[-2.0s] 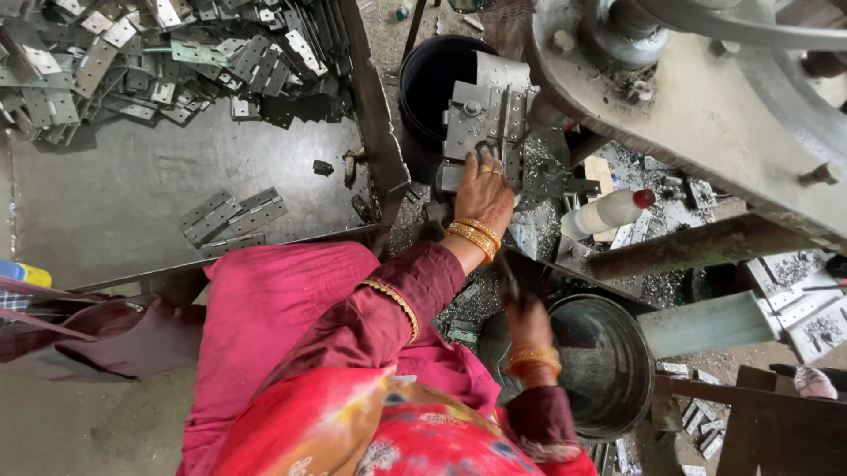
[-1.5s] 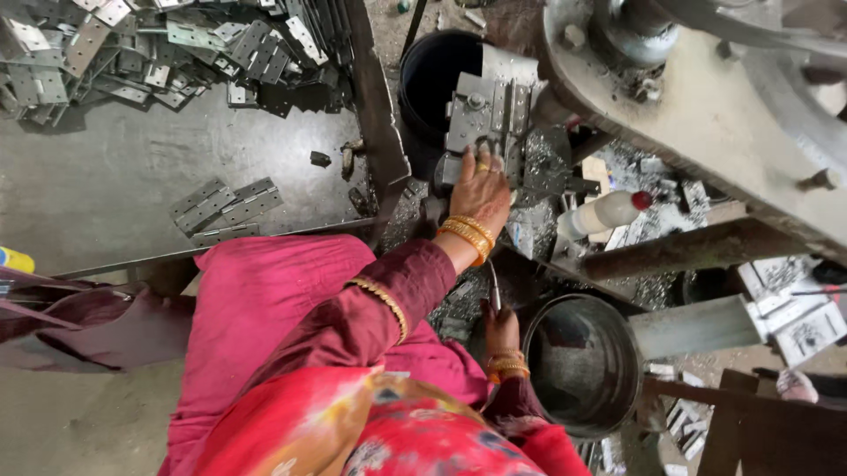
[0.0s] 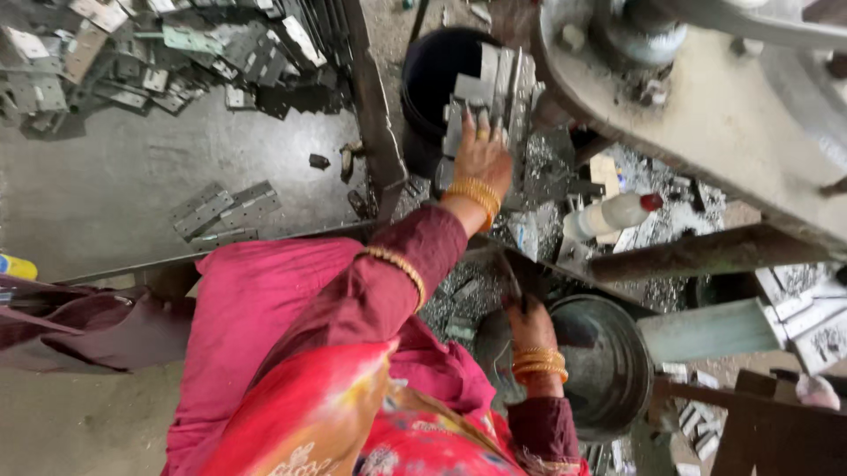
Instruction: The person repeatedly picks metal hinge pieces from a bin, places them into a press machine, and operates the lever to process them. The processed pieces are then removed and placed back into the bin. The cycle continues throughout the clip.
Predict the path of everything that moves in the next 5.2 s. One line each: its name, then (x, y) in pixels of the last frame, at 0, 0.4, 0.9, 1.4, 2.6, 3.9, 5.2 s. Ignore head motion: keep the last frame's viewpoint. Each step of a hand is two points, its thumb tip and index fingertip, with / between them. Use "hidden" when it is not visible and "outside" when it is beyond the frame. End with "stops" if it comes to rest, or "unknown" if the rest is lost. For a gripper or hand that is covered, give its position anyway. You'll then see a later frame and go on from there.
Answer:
curved metal press lever: (506, 271) (498, 275) (509, 250) (501, 254) (497, 265) (487, 246) (495, 246)
steel hinge: (511, 87) (511, 58) hidden hidden hidden hidden hidden
steel hinge: hidden hidden hidden (489, 154) (490, 124) hidden hidden
left hand: (495, 176)/(491, 166) (500, 157)/(493, 143) (521, 169)/(522, 153) (491, 201)/(484, 187) (489, 172)/(477, 173) unknown
right hand: (498, 304)/(505, 308) (487, 305)/(500, 310) (515, 285)/(535, 271) (515, 292)/(529, 274) (498, 302)/(506, 304) (494, 277)/(512, 271) (512, 278)/(522, 272)

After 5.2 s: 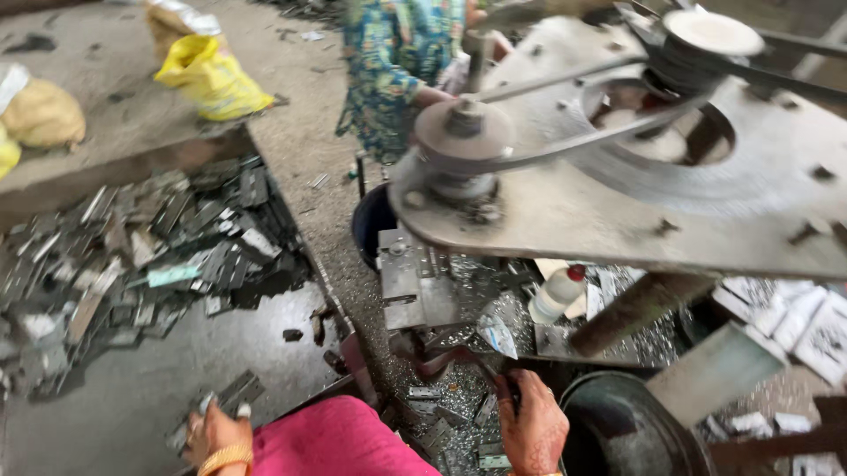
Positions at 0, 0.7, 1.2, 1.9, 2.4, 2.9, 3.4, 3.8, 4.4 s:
curved metal press lever: (474, 357) (536, 332) (568, 320) (479, 330) (477, 336) (482, 338) (487, 338) (481, 336) (485, 342)
steel hinge: (192, 423) (192, 423) (192, 423) (192, 423) (199, 406) (218, 399) (224, 404) (213, 399) (445, 293)
left hand: (251, 403)/(215, 393) (332, 377)/(299, 371) (336, 364)/(312, 363) (271, 370)/(246, 368) (255, 406)/(212, 388) (247, 402)/(214, 395) (226, 402)/(225, 403) (228, 399)/(220, 392) (442, 294)/(441, 282)

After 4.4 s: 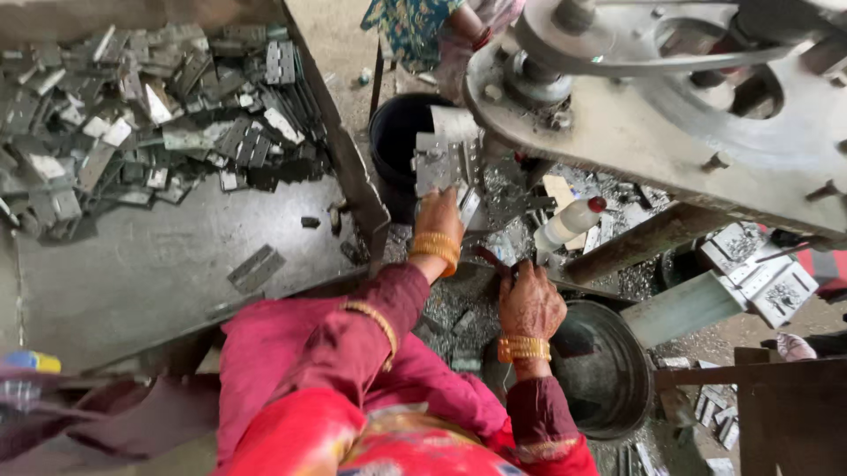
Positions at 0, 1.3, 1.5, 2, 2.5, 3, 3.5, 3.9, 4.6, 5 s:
curved metal press lever: (490, 258) (488, 303) (500, 289) (493, 305) (492, 305) (488, 304) (495, 268) (507, 277) (505, 284) (501, 282)
steel hinge: (466, 205) (466, 151) (463, 145) (465, 132) (467, 131) (460, 114) stops
left hand: (454, 210)/(454, 198) (468, 220)/(465, 204) (467, 215)/(461, 210) (465, 202)/(460, 189) (466, 207)/(463, 201) (467, 201)/(462, 189) (491, 212)/(490, 194) (489, 214)/(487, 194) (481, 225)/(469, 203) (486, 217)/(468, 195)
right hand: (506, 277)/(522, 270) (503, 330)/(510, 319) (507, 331)/(521, 310) (508, 330)/(519, 314) (503, 330)/(512, 318) (497, 338)/(509, 323) (514, 299)/(530, 291) (516, 298)/(532, 290) (513, 309)/(528, 300) (514, 311)/(529, 303)

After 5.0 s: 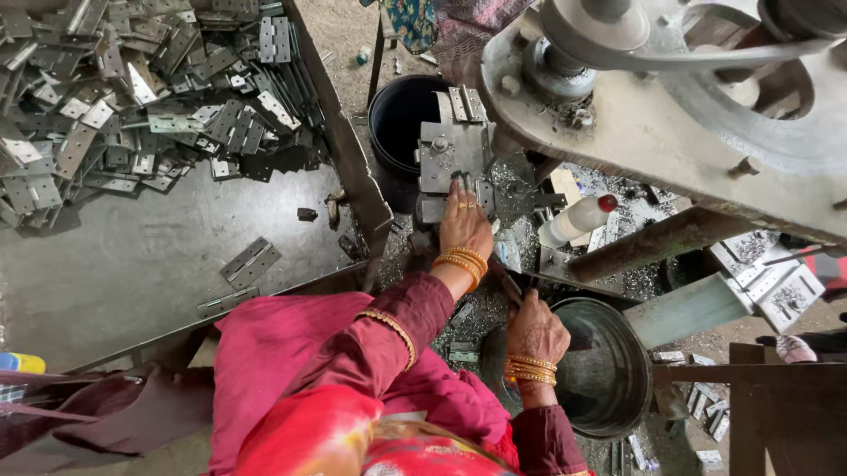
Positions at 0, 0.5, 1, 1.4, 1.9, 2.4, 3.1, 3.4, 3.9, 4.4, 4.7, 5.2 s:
curved metal press lever: (503, 279) (495, 298) (495, 297) (493, 298) (492, 299) (493, 296) (489, 298) (497, 293) (516, 285) (523, 265) (518, 263) (498, 272)
steel hinge: (476, 193) (476, 188) (475, 182) (475, 184) (475, 184) (475, 184) (471, 156) (470, 147) hidden hidden hidden hidden
steel hinge: (250, 263) (250, 263) (250, 263) (250, 263) (250, 263) (250, 263) (250, 263) (250, 263) (250, 263) (272, 254) (258, 252) (478, 192)
left hand: (489, 212)/(470, 188) (479, 205)/(473, 184) (479, 210)/(468, 196) (480, 217)/(469, 207) (479, 219)/(468, 215) (479, 213)/(469, 209) (475, 191)/(467, 181) (480, 185)/(472, 172) (410, 205)/(409, 185) (277, 273)/(258, 237) (289, 241)/(268, 237) (478, 219)/(478, 193)
right hand: (515, 308)/(530, 300) (503, 334)/(517, 320) (501, 330)/(515, 314) (500, 333)/(516, 313) (499, 334)/(512, 320) (505, 333)/(519, 315) (497, 324)/(500, 317) (496, 320)/(506, 324) (525, 314)/(538, 314) (550, 300)/(569, 292) (534, 294)/(557, 292) (502, 296)/(516, 286)

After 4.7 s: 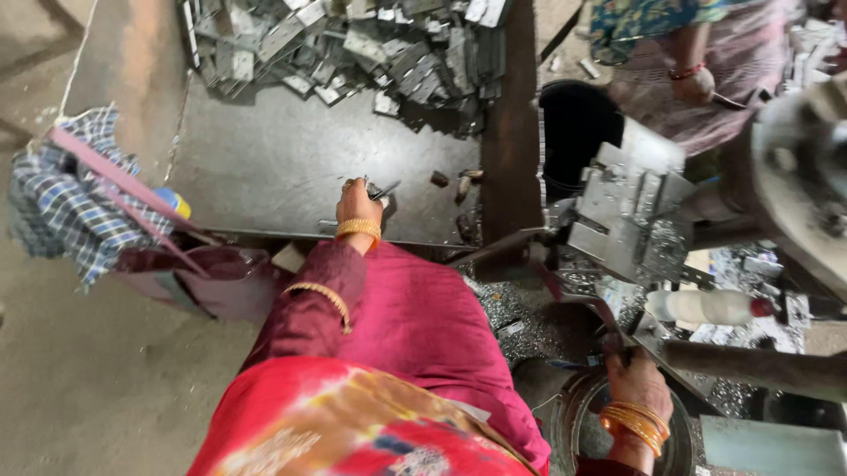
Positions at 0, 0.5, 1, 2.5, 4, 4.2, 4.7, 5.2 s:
curved metal press lever: (602, 312) (589, 317) (557, 331) (554, 331) (574, 328) (559, 333) (558, 331) (567, 328)
steel hinge: (379, 193) (615, 231) (628, 176) (637, 131) hidden hidden hidden hidden
steel hinge: hidden hidden hidden hidden (615, 225) (612, 227) (615, 208) (623, 192)
left hand: (400, 193)/(384, 181) (591, 254)/(603, 229) (596, 243)/(585, 224) (602, 218)/(597, 197) (592, 250)/(583, 234) (597, 246)/(594, 227) (596, 231)/(585, 222) (603, 221)/(610, 195)
right hand: (606, 349)/(629, 358) (572, 335)/(588, 332) (538, 344)/(548, 347) (536, 349)/(540, 357) (553, 345)/(558, 358) (539, 343)/(540, 359) (542, 345)/(548, 361) (546, 348)/(552, 351)

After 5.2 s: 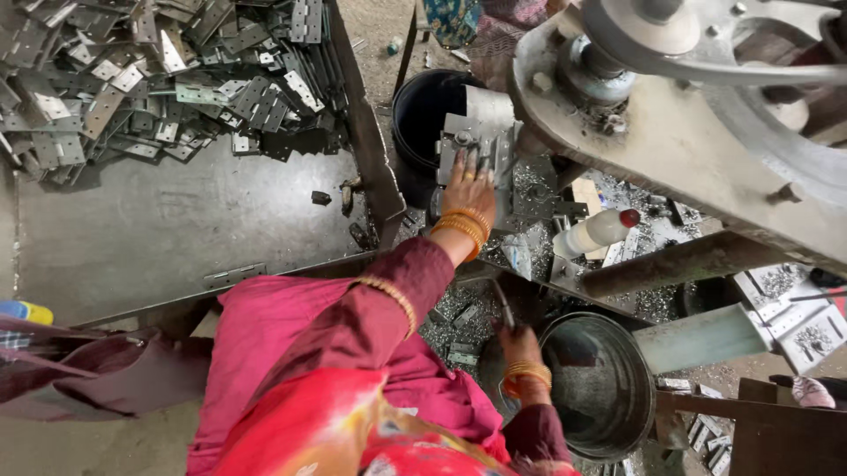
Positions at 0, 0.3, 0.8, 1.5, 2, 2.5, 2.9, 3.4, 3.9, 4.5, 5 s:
curved metal press lever: (500, 296) (495, 301) (521, 275) (529, 268) (529, 268) (529, 268) (529, 268) (513, 264) (496, 302) (500, 295) (505, 297)
steel hinge: (234, 276) (234, 276) (229, 275) (319, 232) (465, 254) (475, 228) (476, 228) (485, 191) (492, 184) (494, 151) (493, 143)
left hand: (494, 186)/(495, 161) (499, 175)/(497, 152) (293, 227)/(295, 219) (327, 236)/(324, 217) (463, 239)/(451, 227) (469, 224)/(456, 209) (473, 214)/(458, 203) (477, 217)/(472, 203) (488, 217)/(482, 212) (487, 217)/(479, 217) (483, 203)/(475, 201)
right hand: (495, 322)/(504, 323) (494, 326)/(498, 334) (532, 310)/(548, 320) (426, 272)/(437, 241) (468, 276)/(465, 259) (485, 247)/(475, 231) (484, 251)/(478, 232) (522, 289)/(537, 270) (496, 317)/(502, 321) stops

